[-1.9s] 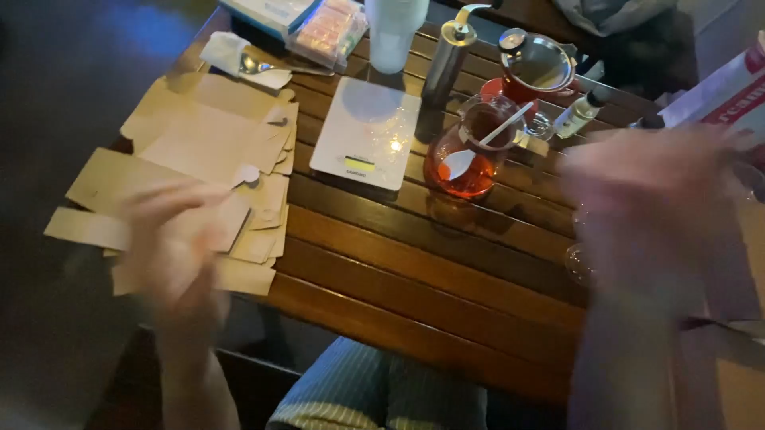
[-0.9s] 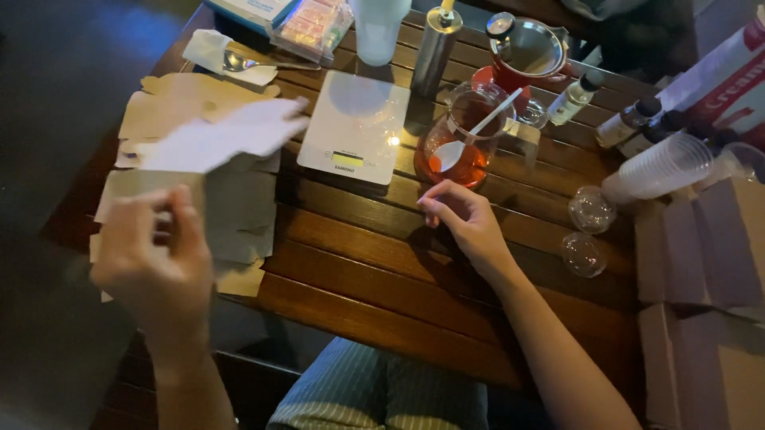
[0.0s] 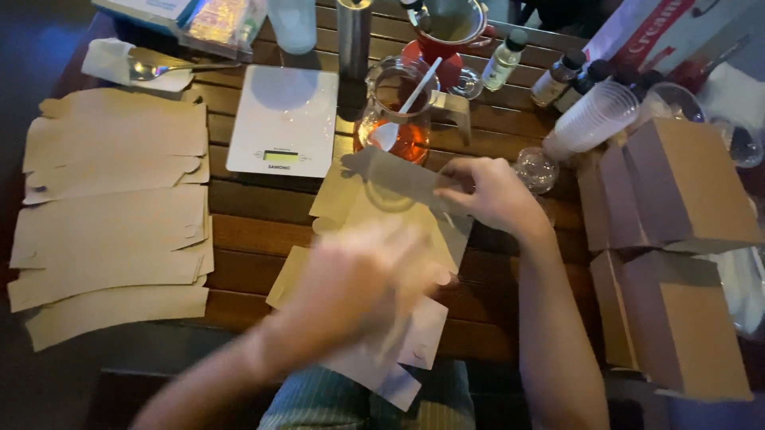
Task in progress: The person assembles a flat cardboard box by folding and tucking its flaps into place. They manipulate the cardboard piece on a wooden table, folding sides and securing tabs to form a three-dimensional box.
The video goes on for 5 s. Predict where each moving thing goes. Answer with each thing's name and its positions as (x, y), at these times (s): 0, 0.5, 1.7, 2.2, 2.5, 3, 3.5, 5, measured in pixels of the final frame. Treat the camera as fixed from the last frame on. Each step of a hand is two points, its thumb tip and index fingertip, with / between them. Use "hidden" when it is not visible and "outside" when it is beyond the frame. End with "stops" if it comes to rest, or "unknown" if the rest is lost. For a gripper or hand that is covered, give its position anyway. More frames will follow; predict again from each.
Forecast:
flat brown cardboard box blank: (377, 263) (370, 266) (367, 262) (372, 269) (399, 269) stops
left hand: (441, 268)/(416, 253) (398, 131)/(355, 65) (360, 177)/(361, 154) (345, 184)/(366, 151) (343, 187)/(364, 177) (360, 209)/(365, 197) (367, 218)/(369, 192) (369, 182)/(378, 179)
right hand: (437, 193)/(445, 186) (458, 136)/(458, 112) (439, 198)/(442, 167) (448, 203)/(445, 183) (460, 195)/(456, 184) (433, 245)/(437, 218) (391, 254)/(371, 214) (437, 195)/(428, 185)

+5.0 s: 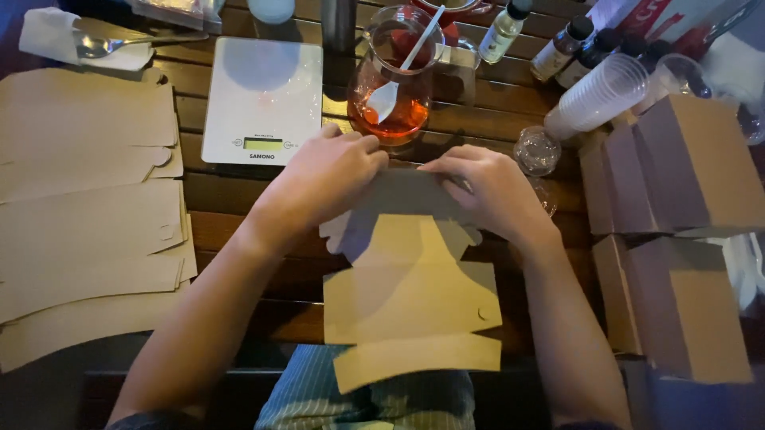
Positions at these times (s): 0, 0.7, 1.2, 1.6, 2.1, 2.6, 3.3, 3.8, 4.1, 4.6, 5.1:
flat brown cardboard box blank: (409, 275) (400, 242) (398, 233) (399, 232) (401, 232) (397, 231) (400, 267) (404, 286) (407, 258) (406, 253) (405, 248)
left hand: (366, 171)/(376, 166) (395, 361)/(397, 305) (367, 333)/(364, 321) (374, 301)/(357, 265) (380, 311)/(359, 267) (340, 312)/(322, 264) (331, 378)/(333, 368) (351, 422)/(366, 370) (359, 325)/(355, 292) (367, 285)/(338, 225) (364, 283)/(338, 232)
right hand: (441, 184)/(432, 173) (447, 357)/(428, 305) (439, 323)/(433, 313) (426, 297)/(439, 270) (396, 304)/(400, 274) (466, 301)/(471, 270) (468, 377)/(465, 366) (462, 364)/(441, 345) (464, 315)/(467, 282) (444, 290)/(486, 243) (365, 300)/(374, 259)

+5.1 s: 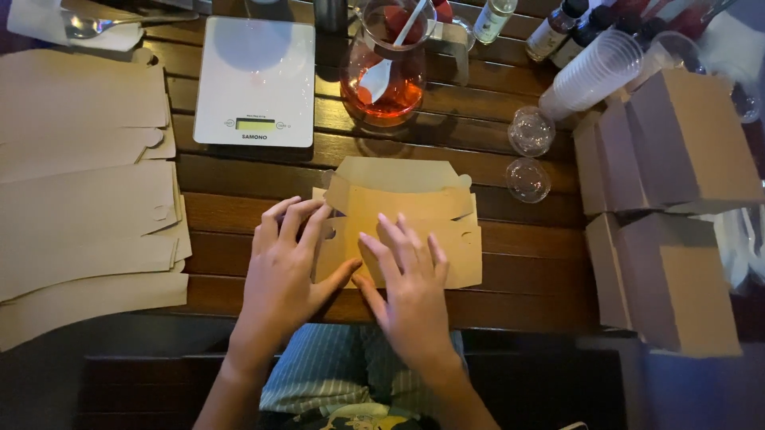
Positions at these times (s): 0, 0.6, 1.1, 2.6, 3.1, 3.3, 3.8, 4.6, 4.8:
flat brown cardboard box blank: (397, 225) (394, 227) (400, 236) (391, 274) (388, 273) (388, 271) (390, 283) (404, 269) (402, 257)
left hand: (356, 259)/(330, 208) (330, 272)/(321, 215) (331, 299)/(331, 276) (339, 255)/(326, 208) (316, 240)/(297, 196) (305, 238)/(297, 192) (314, 237)/(315, 189) (317, 233)/(315, 183) (317, 222)/(307, 162)
right hand: (358, 276)/(366, 235) (454, 279)/(465, 244) (457, 293)/(468, 266) (342, 212)/(330, 166) (316, 253)/(297, 203) (308, 249)/(292, 198) (337, 251)/(319, 205) (388, 197)/(378, 171) (366, 191)/(369, 177)

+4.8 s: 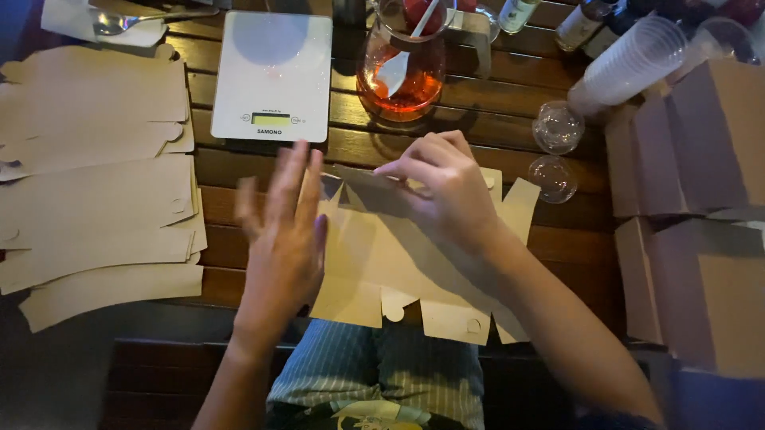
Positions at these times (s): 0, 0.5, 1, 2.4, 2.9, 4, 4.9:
flat brown cardboard box blank: (412, 257) (408, 253) (408, 249) (381, 252) (380, 245) stops
left hand: (327, 218)/(317, 157) (334, 225)/(348, 187) (327, 221)/(338, 188) (381, 242)/(370, 194) (379, 239)/(368, 192) (374, 240)/(391, 205) (375, 240)/(391, 202)
right hand: (377, 188)/(380, 174) (366, 243)/(369, 215) (375, 251)/(360, 205) (384, 241)/(377, 206) (383, 240)/(378, 201) (434, 193)/(426, 167) (390, 245)/(410, 191)

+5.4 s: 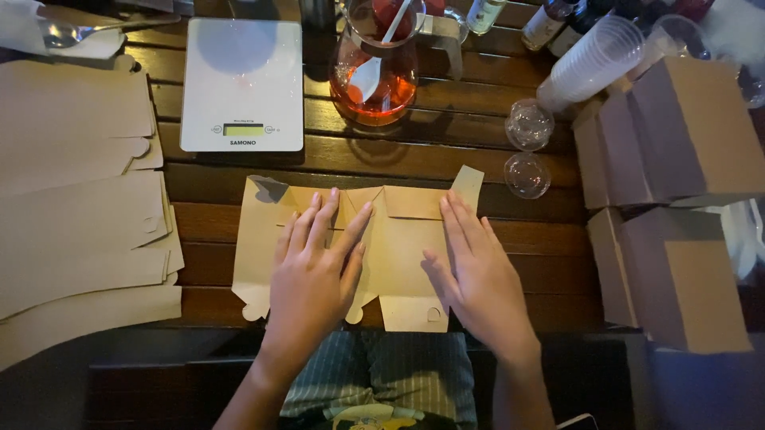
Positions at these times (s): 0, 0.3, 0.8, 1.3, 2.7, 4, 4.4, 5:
flat brown cardboard box blank: (365, 253) (367, 251) (366, 251) (362, 250) (360, 281) (411, 265) (406, 267) (398, 261)
left hand: (359, 246)/(372, 207) (359, 247)/(374, 208) (359, 246)/(374, 208) (360, 246)/(375, 207) (288, 227)/(292, 214) (318, 235)/(304, 179) (321, 239)/(325, 179) (304, 203)/(310, 205)
right hand: (424, 254)/(440, 202) (476, 211)/(491, 154) (465, 222)/(459, 186) (425, 235)/(441, 198) (498, 301)/(500, 264) (486, 208)/(500, 153) (400, 214)/(390, 167) (407, 215)/(395, 174)

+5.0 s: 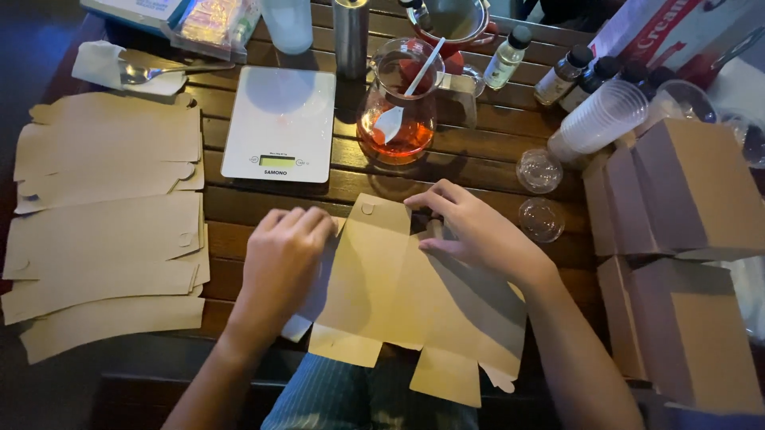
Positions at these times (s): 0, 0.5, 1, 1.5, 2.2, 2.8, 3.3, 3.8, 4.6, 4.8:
flat brown cardboard box blank: (409, 293) (409, 296) (407, 292) (408, 292) (405, 300) (411, 298) (410, 299) (411, 297) (380, 294) (379, 295)
left hand: (326, 232)/(331, 233) (336, 260)/(350, 227) (328, 264)/(336, 220) (333, 255)/(318, 220) (357, 275)/(355, 241) (382, 296)/(388, 240) (398, 287)/(406, 234) (377, 275)/(361, 227) (335, 277)/(324, 226) (382, 301)/(378, 249)
right hand: (420, 250)/(411, 211) (420, 247)/(411, 211) (417, 244)/(403, 207) (417, 243)/(403, 206) (392, 296)/(365, 251) (422, 306)/(394, 250) (438, 307)/(411, 265) (438, 305)/(411, 263) (417, 267)/(398, 216) (414, 266)/(392, 216)

